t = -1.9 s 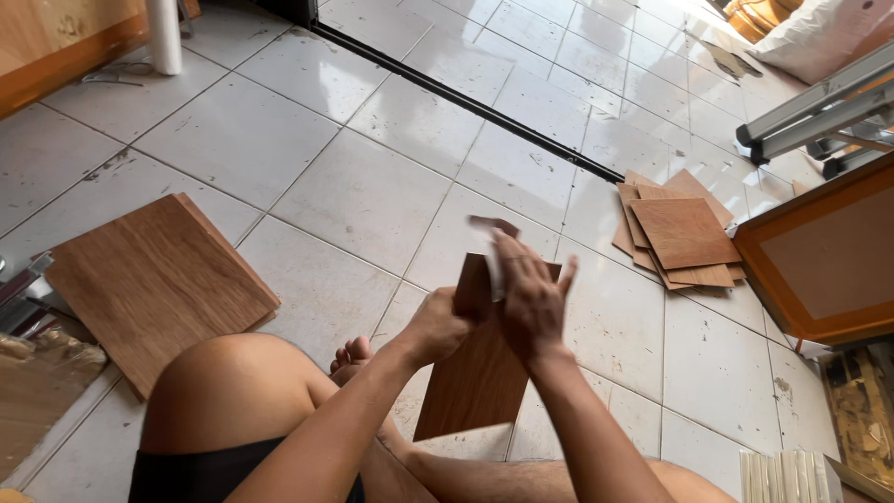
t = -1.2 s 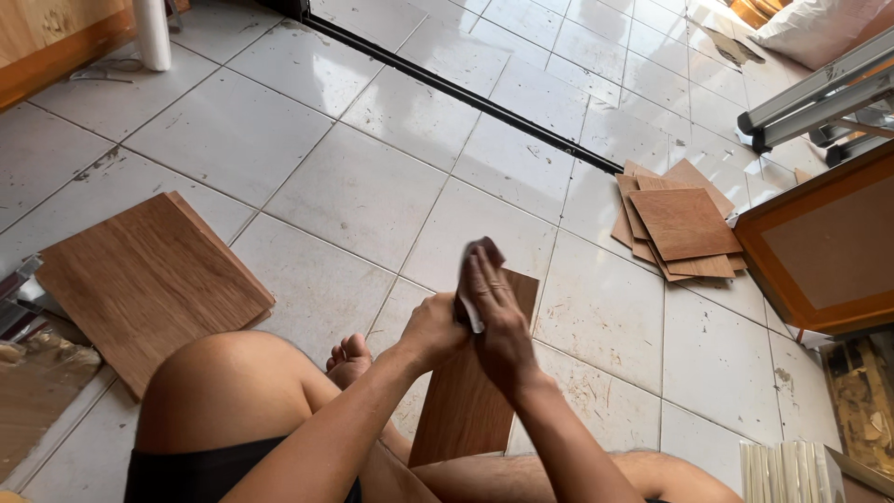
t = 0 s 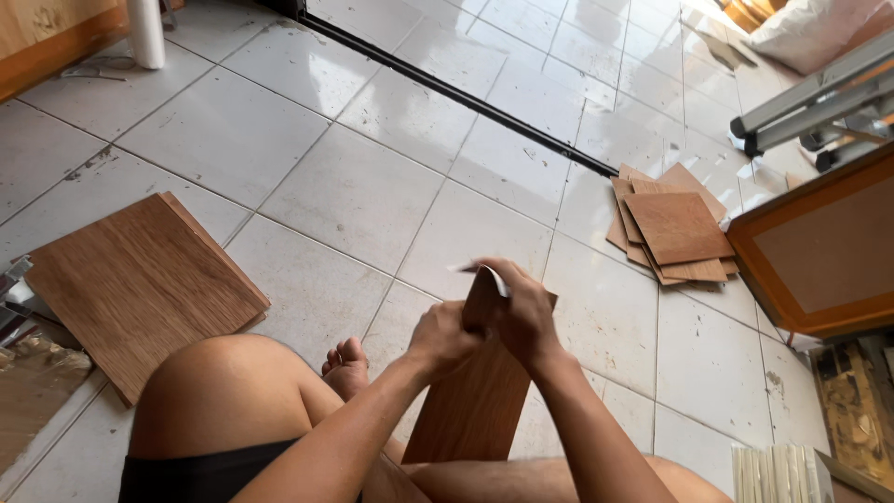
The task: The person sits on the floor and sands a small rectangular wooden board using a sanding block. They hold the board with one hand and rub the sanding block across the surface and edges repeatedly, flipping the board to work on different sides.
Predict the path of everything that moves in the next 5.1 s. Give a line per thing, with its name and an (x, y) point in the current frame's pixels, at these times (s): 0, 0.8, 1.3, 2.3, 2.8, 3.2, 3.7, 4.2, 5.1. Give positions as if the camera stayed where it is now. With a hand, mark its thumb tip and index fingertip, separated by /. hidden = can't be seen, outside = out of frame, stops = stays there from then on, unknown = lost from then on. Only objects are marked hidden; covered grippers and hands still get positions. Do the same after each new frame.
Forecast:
small rectangular plywood board: (478, 374) (480, 376) (476, 373) (477, 367) (472, 369) (472, 373) (485, 335) (456, 269) (426, 272)
folded brown and white sandpaper: (487, 279) (482, 271) (494, 265) (497, 302) (533, 286) (514, 279) (591, 268) (536, 216) (464, 306)
left hand: (478, 341)/(480, 339) (481, 338)/(483, 334) (481, 338)/(480, 336) (480, 336)/(473, 337) (483, 339)/(476, 338) (483, 333)/(473, 337) (498, 317)/(487, 319) (459, 255)/(434, 278) (461, 308)/(434, 294)
right hand: (489, 291)/(467, 273) (495, 295)/(466, 263) (490, 308)/(479, 259) (499, 333)/(497, 283) (528, 313)/(528, 268) (514, 325)/(503, 263) (578, 302)/(574, 258) (550, 267)/(531, 217) (484, 343)/(452, 308)

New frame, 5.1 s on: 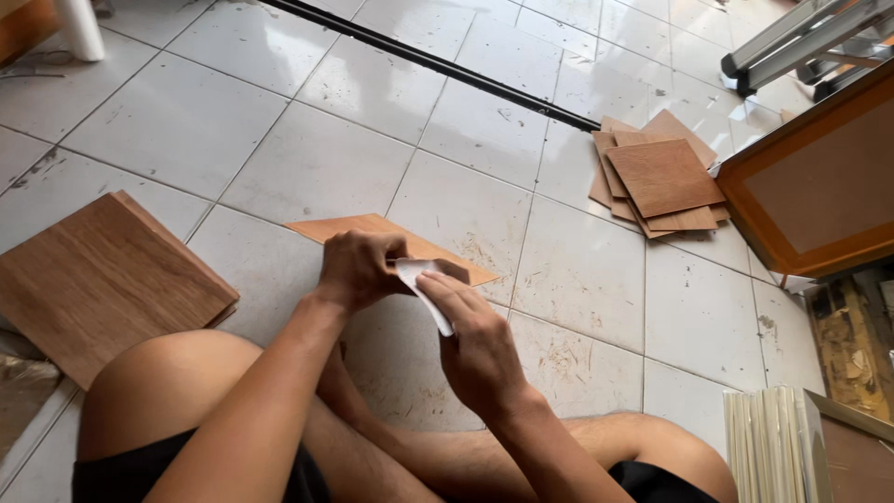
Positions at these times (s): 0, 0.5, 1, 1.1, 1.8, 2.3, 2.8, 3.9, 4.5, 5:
small rectangular plywood board: (391, 251) (382, 251) (416, 258) (425, 257) (432, 238) (495, 296) (449, 261) (470, 280) (453, 285) (449, 283)
folded brown and white sandpaper: (429, 284) (460, 275) (495, 264) (437, 264) (558, 272) (580, 217) (466, 226) (415, 253) (498, 223) (493, 228)
left hand: (432, 285)/(402, 274) (436, 287)/(413, 278) (436, 289)/(428, 272) (428, 283)/(426, 265) (419, 242)/(402, 259) (383, 240)/(461, 274) (435, 283)/(444, 230) (429, 289)/(439, 288) (423, 292)/(427, 289) (417, 291)/(416, 285)
right hand: (452, 320)/(416, 287) (482, 303)/(455, 280) (489, 295)/(459, 269) (432, 310)/(385, 269) (564, 300)/(557, 266) (578, 218)/(564, 218) (460, 263)/(459, 213) (421, 282)/(390, 259) (495, 266)/(488, 216) (491, 262)/(491, 219)

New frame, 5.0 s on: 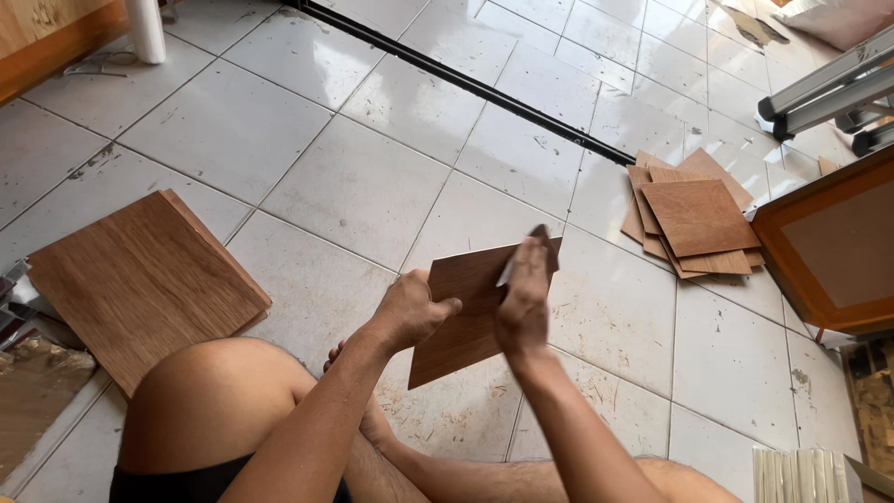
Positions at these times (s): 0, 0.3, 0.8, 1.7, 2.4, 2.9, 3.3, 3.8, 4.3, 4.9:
small rectangular plywood board: (481, 307) (477, 304) (480, 308) (476, 307) (485, 293) (461, 278) (472, 293) (476, 299) stops
folded brown and white sandpaper: (528, 256) (492, 243) (547, 248) (492, 259) (570, 256) (483, 303) (511, 312) (460, 337) (480, 331) (560, 317)
left hand: (448, 312)/(447, 305) (452, 313)/(456, 305) (450, 309)/(449, 303) (452, 315)/(455, 309) (450, 296)/(448, 313) (460, 302)/(448, 297) (470, 324)/(431, 309) (436, 312)/(430, 315) (472, 326)/(425, 314) (479, 337)/(446, 321)
right hand: (523, 289)/(527, 246) (481, 292)/(463, 249) (547, 284)/(541, 233) (497, 311)/(477, 249) (561, 289)/(556, 253) (493, 339)/(470, 299) (515, 349)/(495, 316) (466, 381)/(437, 335) (485, 367)/(458, 328) (554, 344)/(543, 313)

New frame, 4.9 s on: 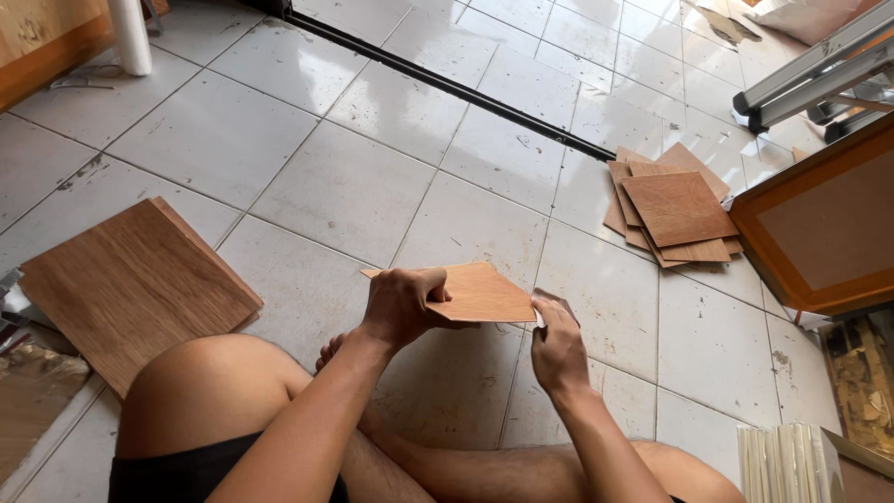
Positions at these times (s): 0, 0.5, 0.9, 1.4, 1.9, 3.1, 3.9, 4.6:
small rectangular plywood board: (467, 292) (462, 291) (457, 321) (479, 364) (506, 375) (499, 384) stops
folded brown and white sandpaper: (549, 307) (536, 301) (505, 277) (487, 294) (531, 306) (514, 322) (532, 324) (498, 314)
left hand: (470, 328)/(438, 314) (469, 325)/(439, 312) (428, 306)/(402, 318) (468, 336)/(455, 335) (495, 358)/(487, 354) (479, 368)/(468, 359) (477, 370)/(464, 360) (475, 370)/(462, 367)
right hand: (544, 333)/(532, 305) (527, 326)/(517, 298) (486, 298)/(481, 291) (458, 340)/(461, 291) (513, 326)/(518, 297) (514, 359)/(501, 316) (521, 359)/(529, 325) (498, 353)/(490, 316)

